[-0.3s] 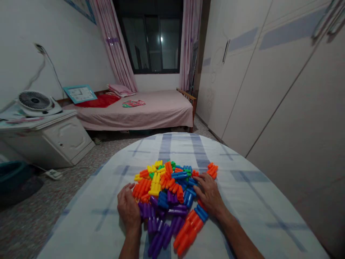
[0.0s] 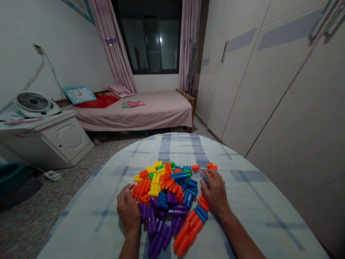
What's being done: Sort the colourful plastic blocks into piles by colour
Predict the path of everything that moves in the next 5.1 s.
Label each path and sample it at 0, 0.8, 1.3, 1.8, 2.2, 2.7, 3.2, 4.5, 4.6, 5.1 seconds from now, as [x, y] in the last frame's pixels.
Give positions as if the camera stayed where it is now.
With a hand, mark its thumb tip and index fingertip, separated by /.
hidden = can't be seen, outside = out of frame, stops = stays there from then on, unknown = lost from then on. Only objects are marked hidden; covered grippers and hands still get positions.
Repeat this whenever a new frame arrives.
orange ridged block: [203, 203] [203, 203] [203, 194] hidden hidden hidden hidden hidden hidden hidden
small orange block: [196, 168] [196, 168] [196, 168] [196, 167] [199, 165] [203, 164] [203, 164] hidden hidden hidden
orange ridged block: [168, 168] [168, 168] [168, 168] [168, 168] [168, 168] [168, 168] [168, 168] [173, 161] [185, 157] [207, 159]
right hand: [202, 180]/[202, 171] [208, 179]/[204, 173] [205, 197]/[199, 196] [198, 168]/[195, 163] [203, 166]/[199, 162] [183, 177]/[175, 169] [183, 178]/[180, 173] [177, 163]/[176, 160] [189, 159]/[187, 156] [209, 177]/[205, 172]

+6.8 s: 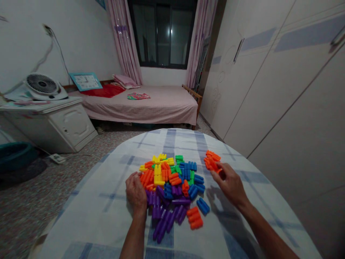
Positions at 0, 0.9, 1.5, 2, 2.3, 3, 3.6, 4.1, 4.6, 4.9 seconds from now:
orange ridged block: [195, 218] [193, 219] [206, 164] hidden hidden hidden hidden hidden hidden hidden
small bunch of orange blocks: [175, 179] [175, 179] [175, 179] [175, 179] [174, 179] [178, 180] [212, 156] [213, 158] hidden hidden
orange pronged block: [165, 171] [165, 171] [165, 171] [165, 171] [165, 171] [165, 171] [165, 171] [165, 172] [167, 171] [182, 163]
right hand: [213, 172]/[213, 167] [198, 228]/[189, 214] [200, 169]/[200, 160] [184, 188]/[182, 179] [174, 182]/[173, 172] [177, 180]/[180, 179] [211, 154]/[213, 150] [161, 185]/[161, 162] [168, 174]/[165, 168] [181, 165]/[180, 162]

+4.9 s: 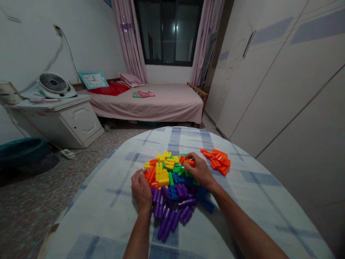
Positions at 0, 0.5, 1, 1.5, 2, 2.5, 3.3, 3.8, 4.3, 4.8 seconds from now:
orange pronged block: [187, 161] [226, 150] [223, 151] [221, 151] [221, 151] [221, 151] [221, 151] hidden hidden hidden
bunch of orange blocks: [150, 176] [150, 176] [150, 176] [150, 176] [150, 176] [150, 176] [150, 176] [158, 175] [158, 174] [169, 183]
left hand: [141, 174]/[147, 171] [141, 173]/[147, 171] [141, 173]/[147, 170] [142, 173]/[147, 170] [142, 173]/[148, 170] [142, 173]/[149, 170] [145, 172]/[150, 170] [158, 172]/[157, 169] [153, 170]/[154, 167] [161, 173]/[164, 174]
right hand: [187, 164]/[185, 160] [223, 150]/[224, 148] [223, 153]/[224, 149] [200, 158]/[200, 150] [157, 187]/[156, 166] [161, 183]/[155, 168] [163, 225]/[154, 226] [187, 184]/[182, 182] [186, 185]/[181, 182] [182, 185]/[180, 178]

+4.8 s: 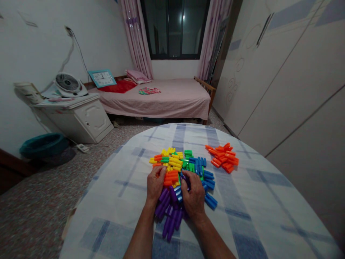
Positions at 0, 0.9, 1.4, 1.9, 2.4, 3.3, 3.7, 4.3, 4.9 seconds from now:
left hand: [165, 168]/[167, 169] [168, 172]/[170, 173] [169, 170]/[170, 170] [168, 171]/[171, 172] [167, 170]/[171, 172] [163, 169]/[165, 167] [171, 175]/[173, 170] [173, 175]/[175, 170] [168, 170]/[167, 165]
right hand: [184, 181]/[183, 174] [184, 181]/[181, 175] [181, 182]/[179, 176] [173, 187]/[175, 173] [173, 187]/[174, 174] [183, 184]/[180, 170] [182, 184]/[179, 168] [182, 184]/[178, 174] [174, 188]/[174, 183]

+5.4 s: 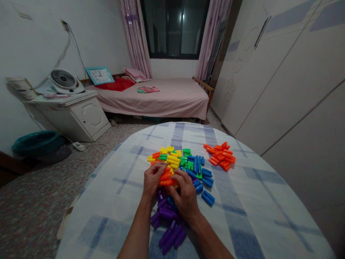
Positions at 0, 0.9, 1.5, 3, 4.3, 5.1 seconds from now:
bunch of orange blocks: [167, 178] [211, 156] [228, 167] [228, 171] stops
pair of orange blocks: [156, 157] [156, 157] [156, 157] [176, 147] hidden hidden
left hand: [165, 166]/[166, 168] [166, 165]/[169, 166] [144, 165]/[145, 162] [144, 166]/[147, 162] stops
right hand: [172, 185]/[171, 179] [216, 155]/[217, 152] [233, 156]/[235, 152] [175, 150]/[177, 143] [225, 138]/[223, 142] [168, 190]/[159, 189]

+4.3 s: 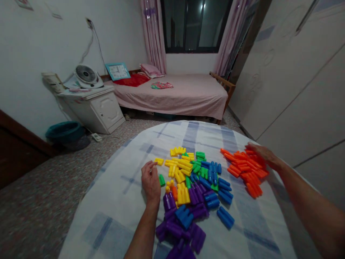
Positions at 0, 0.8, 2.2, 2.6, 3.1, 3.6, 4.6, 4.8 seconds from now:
small orange block: [175, 192] [177, 196] [227, 156] [259, 161] hidden hidden hidden hidden
left hand: [155, 167]/[157, 164] [154, 167]/[158, 163] [154, 167]/[158, 164] [155, 167]/[158, 164] [155, 168]/[159, 164] [156, 167]/[158, 164] [151, 180]/[150, 173] [174, 174]/[170, 162]
right hand: [250, 144]/[247, 148] [178, 200]/[167, 197] [227, 157]/[224, 155] [255, 158]/[252, 153] [240, 185]/[236, 179] [236, 183]/[230, 176] [232, 182]/[226, 174] [233, 183]/[226, 175]

